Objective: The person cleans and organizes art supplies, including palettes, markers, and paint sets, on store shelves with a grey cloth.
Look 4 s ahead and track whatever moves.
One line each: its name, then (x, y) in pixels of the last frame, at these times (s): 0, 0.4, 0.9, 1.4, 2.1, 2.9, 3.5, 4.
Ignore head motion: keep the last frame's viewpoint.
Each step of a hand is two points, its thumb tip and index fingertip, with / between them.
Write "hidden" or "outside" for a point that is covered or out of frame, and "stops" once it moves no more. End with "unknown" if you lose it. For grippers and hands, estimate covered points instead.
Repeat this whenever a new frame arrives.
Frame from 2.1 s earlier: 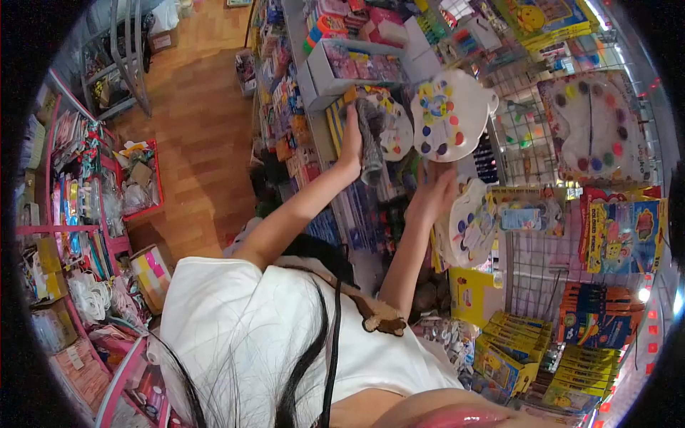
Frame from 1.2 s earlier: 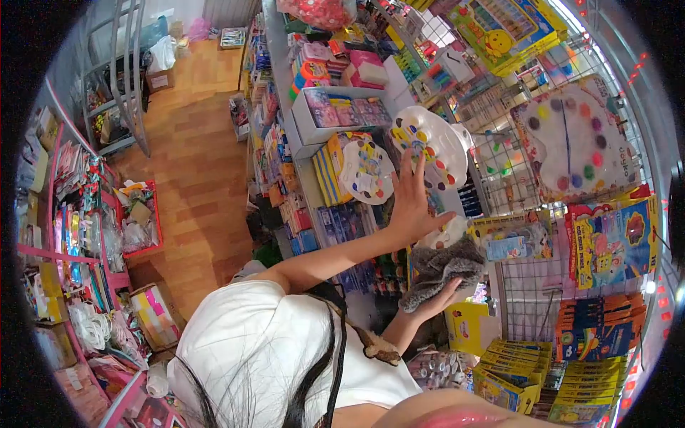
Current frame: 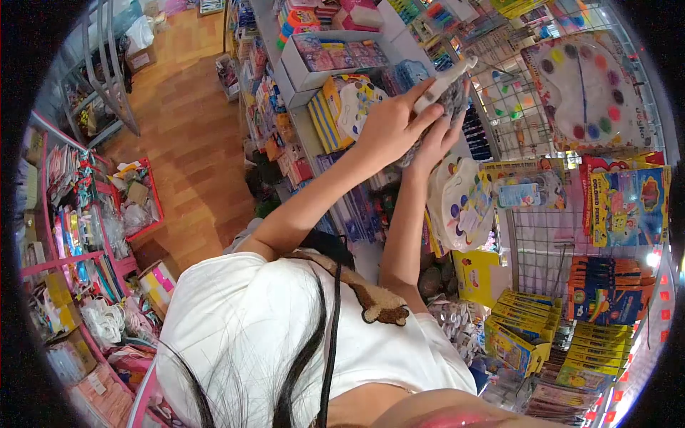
grey cloth: (455, 103) (460, 98) (465, 93) (470, 88) (462, 110) (466, 98) (466, 115) hidden
white paint palette: (441, 88) (444, 91) (447, 99) (449, 101) (450, 96) (449, 95) (446, 100) (435, 99)
left hand: (440, 109)/(432, 83) (441, 109)/(433, 84) (447, 122)/(433, 98) (454, 128)/(436, 99) (448, 119)/(431, 95) (445, 124)/(431, 96) (446, 127)/(434, 95) (452, 137)/(430, 95)
right hand: (447, 105)/(459, 85) (448, 90)/(440, 82) (454, 93)/(442, 85) (468, 100)/(463, 87) (460, 115)/(461, 91) (461, 88)/(442, 87) (453, 122)/(451, 109) (430, 111)/(422, 100)

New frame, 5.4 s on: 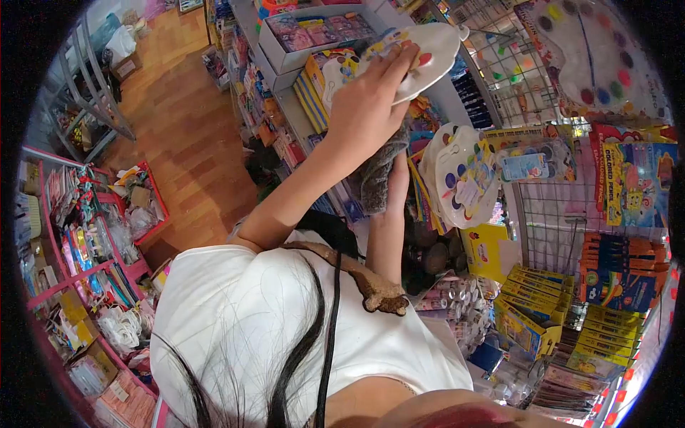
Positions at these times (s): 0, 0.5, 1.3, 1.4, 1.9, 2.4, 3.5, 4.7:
grey cloth: (380, 171) (370, 174) (374, 176) (373, 182) (373, 180) (368, 183) (361, 203) (289, 127)
white paint palette: (412, 60) (403, 41) (348, 20) (348, 42) (359, 86) stops
clear pack of colored markers: hidden hidden hidden hidden hidden hidden outside (299, 100)
left hand: (407, 100)/(413, 51) (382, 78)/(420, 40) (337, 60)/(350, 22) (345, 81)/(363, 50) (368, 126)/(382, 99) (382, 87)/(386, 71) (405, 9)/outside (271, 106)/(305, 102)
right hand: (398, 139)/(377, 122) (391, 157)/(372, 139) (401, 168)/(381, 150) (401, 168)/(383, 148) (402, 169)/(382, 151) (394, 172)/(375, 155) (382, 197)/(364, 188) (289, 127)/(293, 94)

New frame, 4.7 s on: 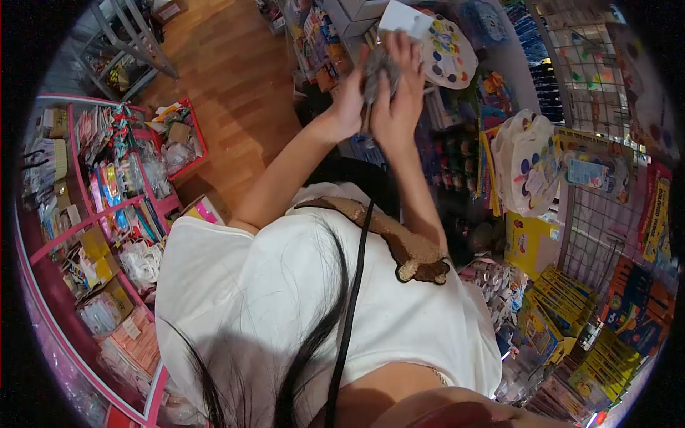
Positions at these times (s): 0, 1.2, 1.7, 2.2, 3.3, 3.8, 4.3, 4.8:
grey cloth: (380, 73) (315, 64) (265, 131) (200, 153) (212, 197) (180, 181) (177, 152) (229, 168)
clear pack of colored markers: (392, 48) (314, 118) (255, 145) (193, 159) (149, 176) (172, 181) (222, 171) (99, 166)
left hand: (364, 48)/(395, 52) (312, 105)/(331, 94) (216, 119)/(254, 95) (146, 150)/(176, 115) (97, 172)/(123, 127) (120, 164)/(145, 123) (159, 146)/(188, 103) (142, 181)/(103, 160)
right hand: (380, 73)/(391, 40) (316, 73)/(311, 64) (261, 145)/(254, 116) (197, 165)/(181, 132) (235, 192)/(198, 212) (188, 180)/(155, 174) (175, 148)/(145, 133) (218, 140)/(202, 128)

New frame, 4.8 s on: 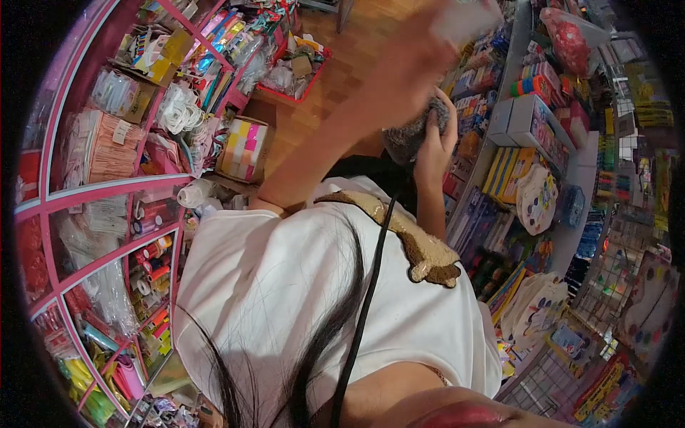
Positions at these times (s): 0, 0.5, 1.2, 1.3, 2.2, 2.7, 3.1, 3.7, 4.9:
grey cloth: (413, 131) (398, 170) (406, 154) (405, 154) (395, 78) (461, 112) (470, 114) (465, 80) (519, 149)
clear pack of colored markers: (455, 32) (404, 108) (406, 97) (416, 92) (465, 90) (443, 89) (474, 110) (463, 118) (498, 173)
left hand: (453, 75)/(465, 37) (421, 150)/(454, 122) (418, 137)/(440, 109) (425, 130)/(429, 86) (380, 88)/(379, 65) (461, 116)/(475, 81) (475, 128)/(481, 108) (469, 81)/(464, 77) (528, 134)/(544, 127)
right hand: (432, 111)/(432, 93) (473, 123)/(442, 105) (454, 118)/(441, 97) (461, 112)/(446, 88) (502, 125)/(495, 97) (470, 126)/(452, 98) (485, 140)/(493, 109) (487, 144)/(480, 105) (509, 192)/(507, 164)

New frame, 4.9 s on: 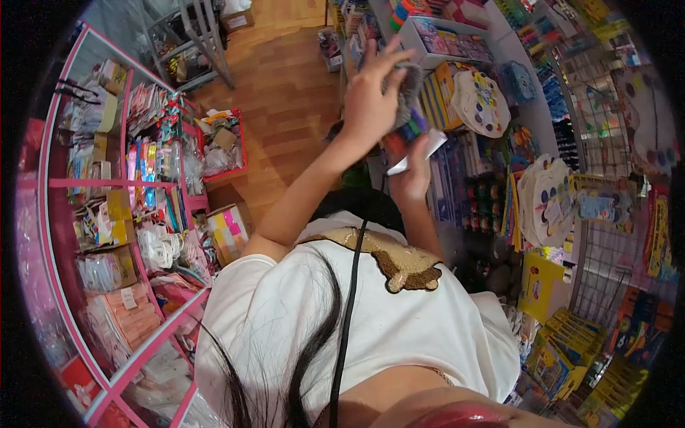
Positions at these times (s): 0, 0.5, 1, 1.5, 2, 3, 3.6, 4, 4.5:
grey cloth: (405, 92) (432, 131) (357, 67) (426, 122) (391, 104) (326, 111) (319, 117) (322, 121) (325, 118)
clear pack of colored markers: (405, 126) (414, 125) (394, 128) (399, 101) (423, 115) (451, 38) stops
clear pack of colored markers: hidden hidden hidden hidden hidden hidden (544, 27) (539, 30) (523, 12)
left hand: (402, 71)/(411, 52) (433, 148)/(439, 129) (359, 58)/(364, 56) (436, 110)/(441, 98) (413, 119)/(420, 109) (327, 100)/(330, 98) (312, 102)/(315, 101) (317, 103)/(322, 103) (318, 99)/(324, 98)
right hand: (427, 135)/(412, 109) (451, 148)/(431, 124) (430, 145)/(420, 117) (445, 127)/(432, 112) (458, 127)/(439, 108) (471, 28)/(477, 37) (528, 29)/(556, 48) (528, 27)/(549, 44) (518, 17)/(522, 17)

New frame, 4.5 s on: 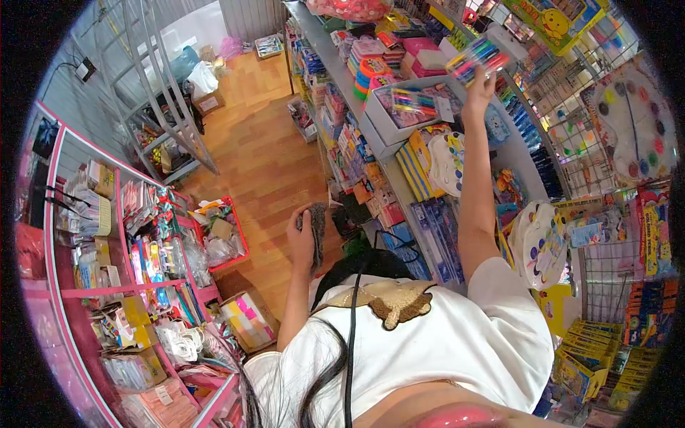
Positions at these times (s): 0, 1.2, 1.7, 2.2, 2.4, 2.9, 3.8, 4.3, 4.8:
grey cloth: (317, 229) (348, 218) (337, 201) (344, 197) (376, 226) (358, 194) (360, 225) (334, 239) (320, 243)
clear pack of colored markers: (482, 58) (365, 222) (356, 244) (354, 255) (377, 222) (368, 230) (373, 252) (356, 266) (377, 235)
left hand: (307, 212)/(312, 209) (361, 201)/(357, 176) (349, 188)/(345, 161) (352, 194)/(352, 171) (381, 231)/(374, 206) (360, 193)/(361, 171) (375, 239)/(365, 217) (356, 251)/(334, 232) (285, 212)/(320, 211)
right hand: (478, 67)/(482, 63) (381, 222)/(355, 222) (368, 253)/(349, 227) (368, 247)/(343, 254) (395, 222)/(369, 221) (387, 228)/(363, 227) (393, 229)/(359, 238) (375, 246)/(347, 258) (411, 228)/(366, 239)

